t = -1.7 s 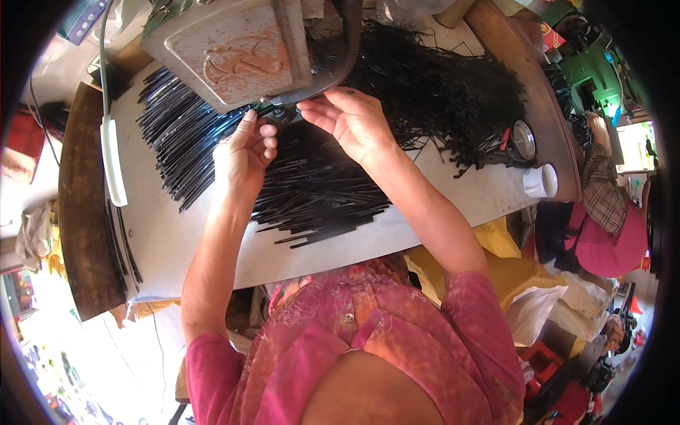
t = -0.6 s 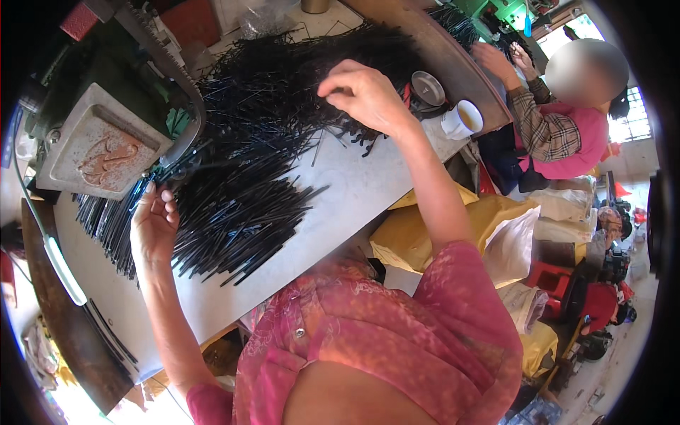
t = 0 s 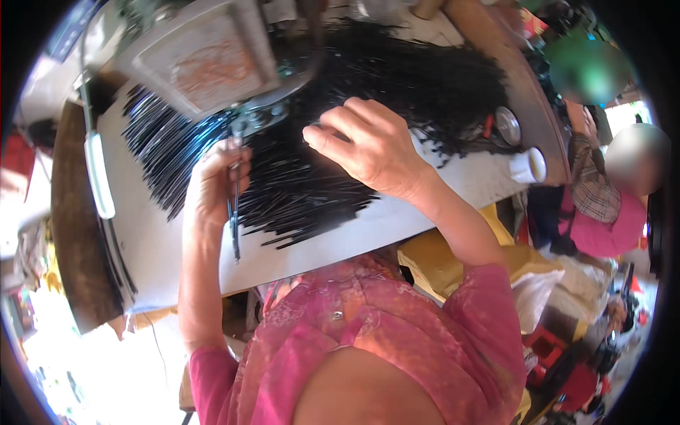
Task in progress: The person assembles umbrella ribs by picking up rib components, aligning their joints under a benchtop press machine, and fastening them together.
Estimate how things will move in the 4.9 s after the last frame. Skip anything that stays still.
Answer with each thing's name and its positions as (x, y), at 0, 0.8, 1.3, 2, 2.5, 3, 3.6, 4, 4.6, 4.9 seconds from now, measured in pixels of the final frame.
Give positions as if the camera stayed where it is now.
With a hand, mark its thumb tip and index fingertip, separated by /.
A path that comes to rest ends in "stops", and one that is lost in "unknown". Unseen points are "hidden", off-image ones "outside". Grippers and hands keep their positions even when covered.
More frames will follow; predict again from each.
black folding umbrella rib assembly: (234, 197) (237, 192) (240, 191) (245, 184) (246, 184) (251, 183) (209, 208) (147, 261) stops
thin black umbrella rib rod: hidden (333, 165) (330, 168) (294, 183) (288, 186) (284, 188) hidden hidden hidden hidden
left hand: (234, 150)/(237, 148) (248, 151)/(245, 136) (249, 148)/(248, 140) (254, 141)/(253, 151) (253, 138)/(251, 151) (255, 136)/(253, 145) (216, 159)/(208, 164) (196, 195)/(189, 186) (245, 163)/(242, 155) (244, 165)/(242, 156)
right hand: (325, 142)/(318, 133) (262, 116)/(266, 127) (263, 118)/(265, 127) (257, 123)/(259, 133) (256, 121)/(262, 136) (257, 121)/(258, 134) (363, 93)/(359, 95) (344, 115)/(340, 109) (334, 113)/(334, 109) (350, 115)/(349, 114)

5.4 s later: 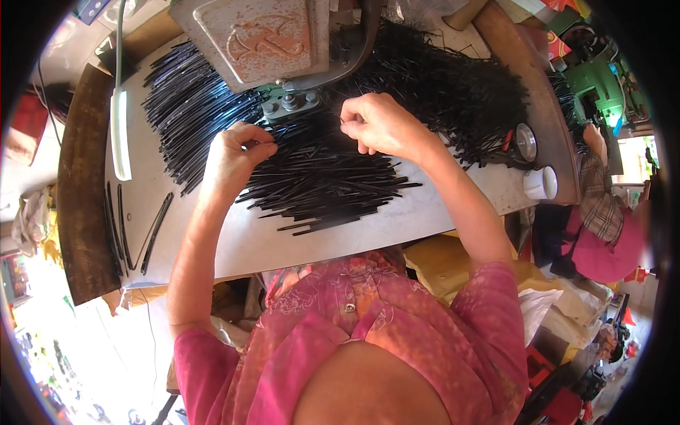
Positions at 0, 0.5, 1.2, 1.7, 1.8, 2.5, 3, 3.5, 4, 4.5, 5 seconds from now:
short black umbrella strut: (255, 142) (258, 125) (268, 113) (272, 113) (272, 114) (278, 111) (346, 134) (340, 140) (324, 128) (318, 126) (317, 126)
thin metal wire: (338, 119) (309, 105) hidden hidden hidden hidden hidden hidden hidden hidden hidden
left hand: (272, 148)/(269, 142) (256, 135)/(257, 128) (266, 127)/(267, 112) (271, 126)/(270, 113) (270, 127)/(270, 114) (275, 126)/(273, 115) (329, 150)/(331, 154) (220, 155)/(224, 146) (262, 133)/(262, 111) (263, 136)/(263, 114) (260, 137)/(260, 116)
right hand: (355, 130)/(354, 129) (316, 121)/(313, 120) (325, 82)/(319, 83) (319, 82)/(316, 85) (320, 82)/(316, 85) (322, 86)/(316, 87) (342, 119)/(340, 120) (327, 119)/(329, 129) (307, 104)/(316, 118) (300, 103)/(308, 117) (299, 104)/(305, 118)

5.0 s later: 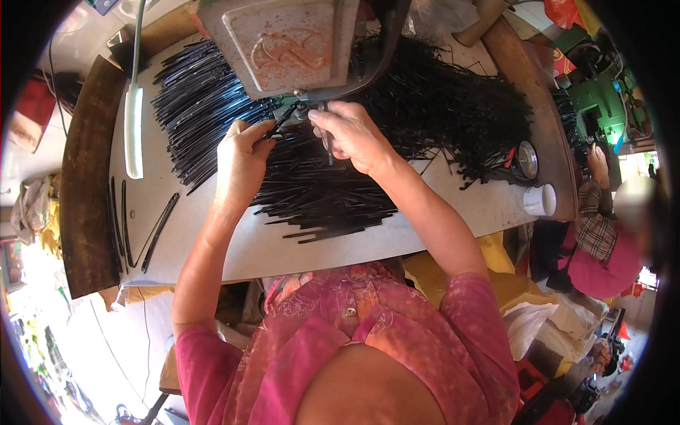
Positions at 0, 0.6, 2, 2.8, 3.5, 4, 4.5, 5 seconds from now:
black folding umbrella rib assembly: (266, 135) (260, 138) (301, 104) (302, 107) (322, 132) (272, 187) (269, 179) (275, 176)
left hand: (271, 144)/(272, 122) (270, 140)/(273, 121) (272, 102)/(281, 114) (263, 107)/(273, 113) (263, 109)/(272, 114) (277, 134)/(278, 139) (290, 135)/(289, 123) (295, 133)/(294, 117)
right hand: (312, 113)/(316, 127) (313, 115)/(319, 129) (347, 84)/(334, 87) (341, 87)/(328, 93) (425, 148)/(421, 140) (389, 131)/(386, 124) (311, 113)/(309, 124) (310, 107)/(308, 120)

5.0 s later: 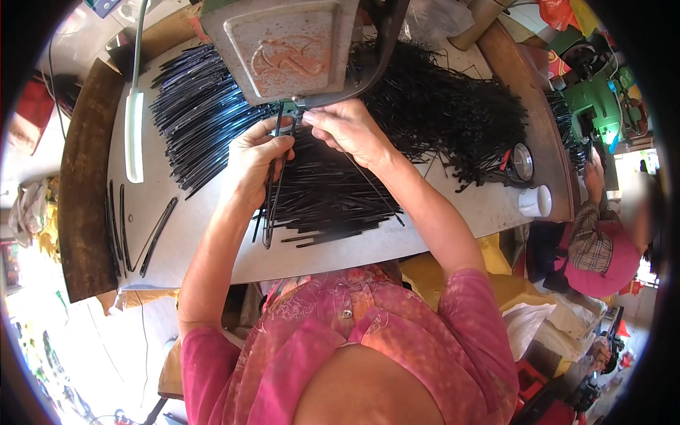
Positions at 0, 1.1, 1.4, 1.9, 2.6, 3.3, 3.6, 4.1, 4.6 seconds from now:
black folding umbrella rib assembly: (272, 181) (282, 179) (282, 180) (278, 177) (142, 212) stops
thin black umbrella rib rod: (363, 175) (319, 187) (310, 188) (295, 194) hidden hidden hidden hidden hidden
thin metal wire: hidden hidden hidden hidden hidden hidden hidden (347, 125) (330, 130)
left hand: (292, 138)/(291, 122) (295, 134)/(292, 145) (294, 130)/(289, 143) (290, 133)/(284, 144) (213, 173)/(210, 166) (298, 141)/(297, 138) (295, 141)/(294, 140) (273, 150)/(275, 144) (270, 154)/(278, 143)
right hand: (307, 112)/(305, 125) (301, 118)/(302, 131) (299, 118)/(299, 130) (363, 106)/(359, 110) (377, 113)/(376, 104) (400, 122)/(399, 112) (407, 131)/(409, 129) (362, 135)/(363, 137) (346, 139)/(345, 136)

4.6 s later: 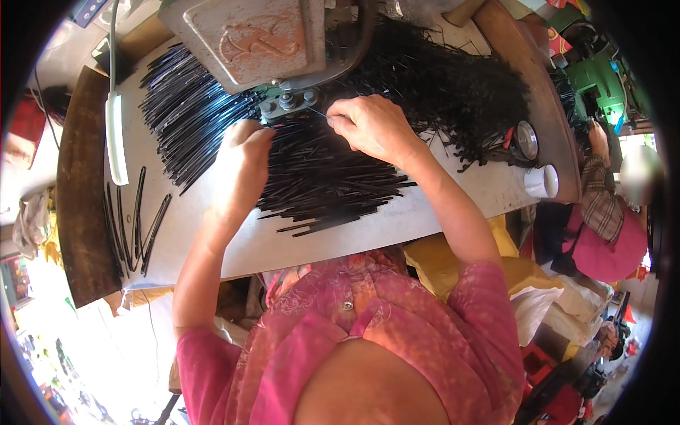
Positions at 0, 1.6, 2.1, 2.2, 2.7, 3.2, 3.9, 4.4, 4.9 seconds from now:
short black umbrella strut: (266, 127) (268, 129) (268, 111) (267, 110) (269, 109) (270, 104) (341, 109) (342, 84) (348, 84)
black folding umbrella rib assembly: hidden hidden hidden hidden hidden hidden hidden (242, 126) (261, 122)
thin metal wire: (321, 114) (317, 106) (297, 99) (296, 97) (294, 96) (295, 98) hidden hidden hidden
left hand: (260, 143)/(268, 131) (276, 141)/(276, 132) (261, 120)/(263, 109) (261, 120)/(263, 108) (263, 119)/(264, 107) (258, 121)/(264, 109) (228, 146)/(228, 143) (234, 142)/(235, 137) (259, 130)/(264, 112)
right hand: (338, 121)/(337, 119) (321, 113)/(323, 118) (304, 104)/(304, 108) (304, 103)/(303, 107) (303, 104)/(302, 109) (303, 104)/(304, 111) (341, 89)/(335, 95) (337, 81)/(332, 84) (331, 80)/(323, 79)

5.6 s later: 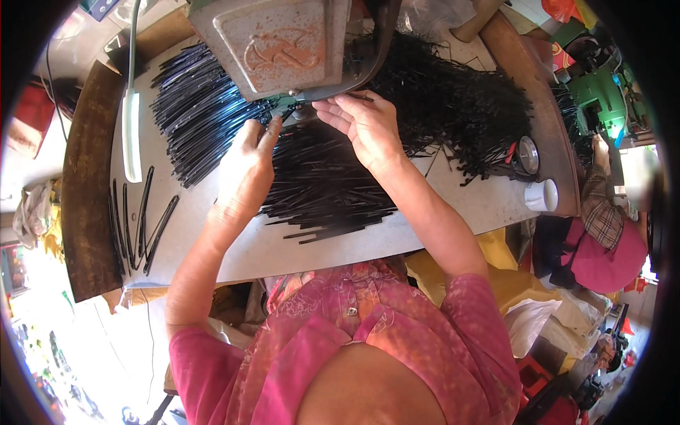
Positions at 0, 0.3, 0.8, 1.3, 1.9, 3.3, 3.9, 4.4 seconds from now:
black folding umbrella rib assembly: (276, 123) (262, 142) (296, 172) (303, 155) (306, 133) (294, 108) (310, 117) (287, 180)
left hand: (263, 146)/(279, 119) (256, 155)/(258, 155) (298, 170)/(301, 184) (298, 161)/(300, 171) (304, 165)/(298, 156) (266, 105)/(278, 114) (258, 109)/(267, 116) (268, 124)/(269, 126)
right hand: (340, 92)/(336, 94) (338, 111)/(336, 119) (316, 123)/(312, 129) (336, 114)/(327, 118) (340, 112)/(327, 113) (346, 90)/(335, 93) (390, 109)/(391, 100) (450, 122)/(451, 117)

